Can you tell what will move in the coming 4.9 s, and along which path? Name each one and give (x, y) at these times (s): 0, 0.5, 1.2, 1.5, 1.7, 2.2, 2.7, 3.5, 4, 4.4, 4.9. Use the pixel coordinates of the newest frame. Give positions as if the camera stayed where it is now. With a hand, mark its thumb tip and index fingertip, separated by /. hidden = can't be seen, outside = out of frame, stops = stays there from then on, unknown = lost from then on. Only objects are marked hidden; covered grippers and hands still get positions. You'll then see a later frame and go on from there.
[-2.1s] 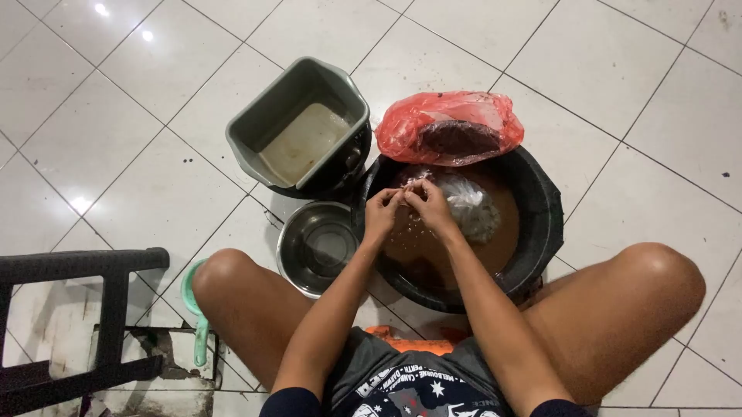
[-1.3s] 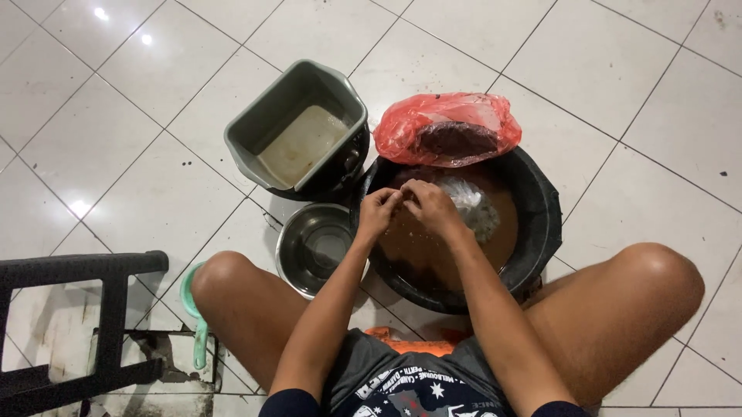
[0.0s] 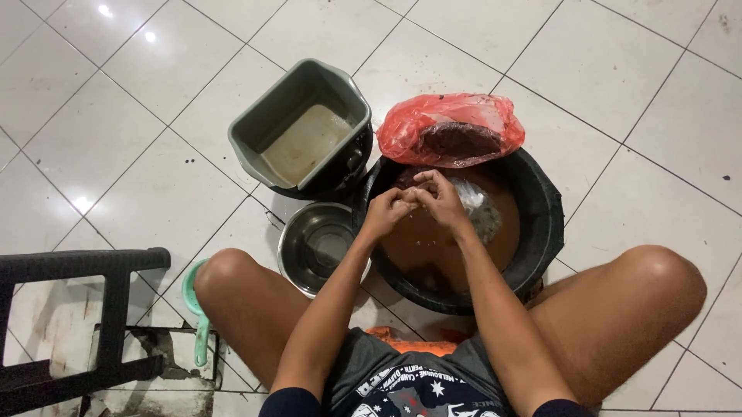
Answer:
small pale squid: (409, 196) (407, 204) (407, 202) (411, 197) (406, 207) (408, 203) (398, 202) (406, 218) stops
left hand: (410, 205)/(405, 200) (408, 211)/(408, 205) (413, 209)/(405, 206) (410, 201)/(405, 207) (409, 200)/(410, 199) (398, 191)/(401, 192) (387, 192)/(391, 194) (402, 207)/(409, 205) (404, 209)/(409, 201) (402, 203)/(404, 201) (399, 200)/(399, 196)
right hand: (419, 192)/(418, 182) (411, 204)/(409, 189) (414, 196)/(413, 193) (424, 186)/(419, 184) (410, 197)/(410, 193) (421, 190)/(416, 186) (439, 236)/(436, 236) (407, 209)/(411, 198) (414, 204)/(415, 199) (416, 203)/(413, 205) (415, 205)/(414, 209)

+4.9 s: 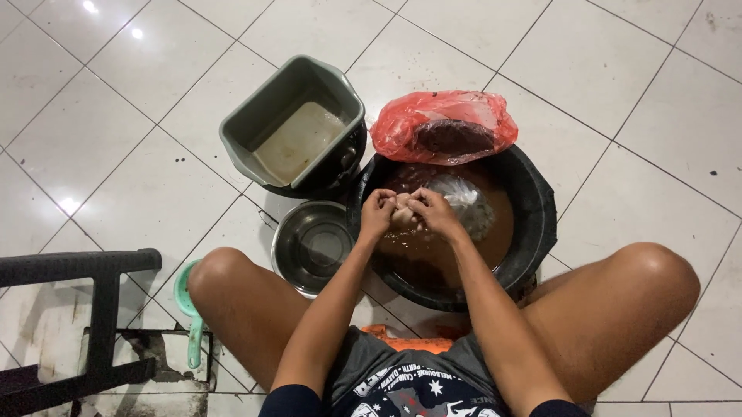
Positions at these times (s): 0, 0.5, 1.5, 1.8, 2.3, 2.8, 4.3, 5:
left hand: (393, 197)/(394, 194) (404, 204)/(399, 192) (396, 210)/(395, 204) (397, 208)/(395, 201) (400, 197)/(398, 201) (408, 209)/(413, 193) (409, 213)/(413, 202) (411, 221)/(414, 217)
right hand: (410, 202)/(409, 206) (423, 191)/(419, 197) (398, 215)/(399, 221) (400, 209)/(405, 206) (403, 205)/(405, 205) (424, 192)/(426, 192) (408, 202)/(408, 185) (406, 210)/(408, 202)

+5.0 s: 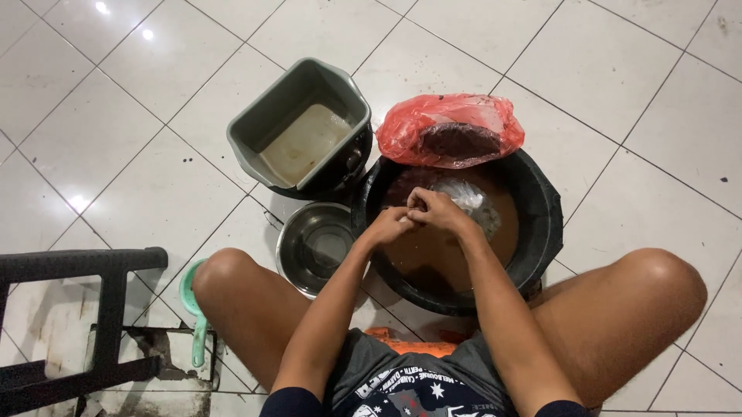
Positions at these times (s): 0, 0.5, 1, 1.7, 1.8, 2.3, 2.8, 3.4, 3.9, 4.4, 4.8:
small pale squid: (409, 215) (412, 216) (412, 209) (402, 202) (402, 202) (405, 199) (404, 200) (412, 203) (409, 212) (407, 212) (398, 216)
left hand: (415, 224)/(418, 220) (407, 210)/(410, 215) (404, 199)/(407, 209) (396, 193)/(406, 197) (396, 192)/(406, 195) (402, 197)/(407, 198) (399, 193)/(403, 191) (410, 200)/(405, 207) (406, 197)/(405, 200) (399, 194)/(405, 197) (390, 199)/(396, 202)
right hand: (410, 213)/(412, 205) (415, 203)/(412, 202) (419, 192)/(414, 192) (419, 192)/(416, 190) (415, 194)/(414, 194) (422, 192)/(420, 187) (422, 193)/(418, 186) (424, 196)/(419, 190) (422, 192)/(420, 190) (433, 198)/(431, 195) (435, 247)/(435, 247)

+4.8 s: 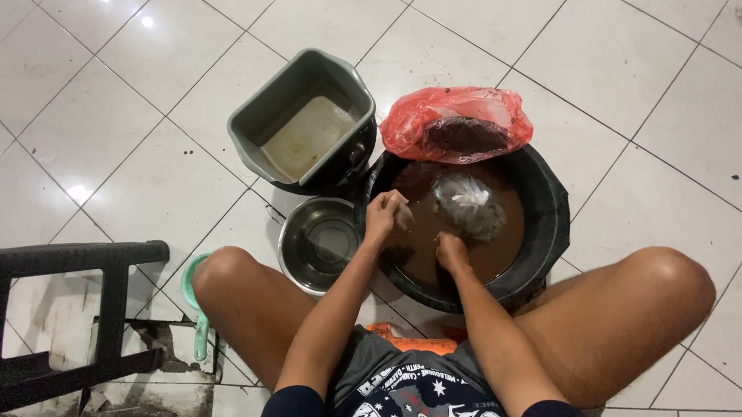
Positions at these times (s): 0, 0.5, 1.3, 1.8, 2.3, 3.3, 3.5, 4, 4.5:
small pale squid: (402, 212) (400, 213) (401, 205) (406, 212) (402, 217) stops
left hand: (395, 195)/(401, 199) (395, 199)/(401, 203) (400, 198)/(405, 204) (399, 198)/(405, 203) (393, 200)/(400, 201) (391, 209)/(394, 212) (391, 211)/(396, 213) (396, 212)/(403, 213) (397, 214)/(401, 215)
right hand: (439, 243)/(439, 242) (427, 224)/(424, 211) (472, 80)/(458, 76) (452, 98)/(453, 92) (402, 204)/(400, 198) (435, 239)/(441, 235) (429, 231)/(426, 235) (408, 219)/(410, 212) (409, 219)/(408, 213)

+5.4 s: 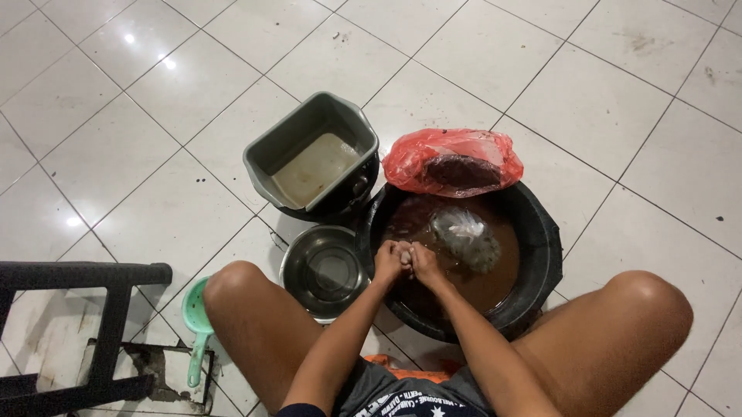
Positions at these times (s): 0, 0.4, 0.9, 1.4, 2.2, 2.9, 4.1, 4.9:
right hand: (411, 247)/(409, 250) (430, 258)/(431, 258) (401, 255)/(403, 246) (425, 243)/(424, 247) (409, 250)/(409, 247) (407, 245)/(406, 246) (411, 246)/(411, 249) (403, 249)/(399, 254)

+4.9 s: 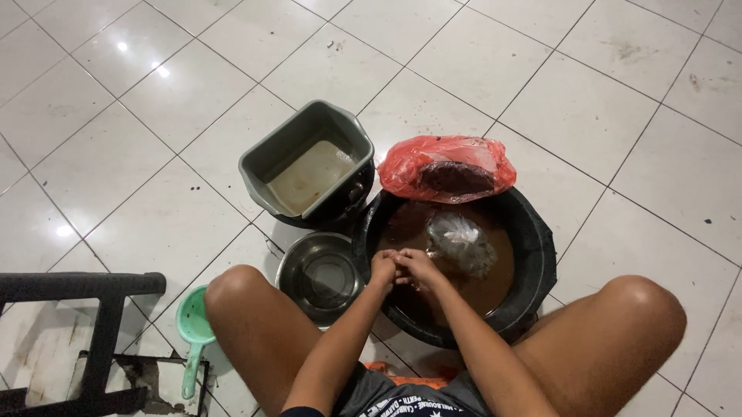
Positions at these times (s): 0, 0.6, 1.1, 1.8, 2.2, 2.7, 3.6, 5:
small pale squid: (398, 265) (402, 255) (409, 259) (412, 271) (402, 268) (402, 257) stops
left hand: (394, 257)/(396, 253) (400, 243)/(389, 242) (409, 257)/(409, 253) (410, 263)/(405, 259) (397, 250)/(399, 255) (402, 259)/(407, 253) (404, 252)/(406, 251) (411, 260)/(407, 258)
right hand: (398, 254)/(394, 259) (405, 264)/(400, 250) (410, 249)/(410, 253) (427, 251)/(422, 261) (429, 263)/(425, 269) (401, 254)/(402, 249) (411, 243)/(413, 249) (413, 245)/(412, 251)

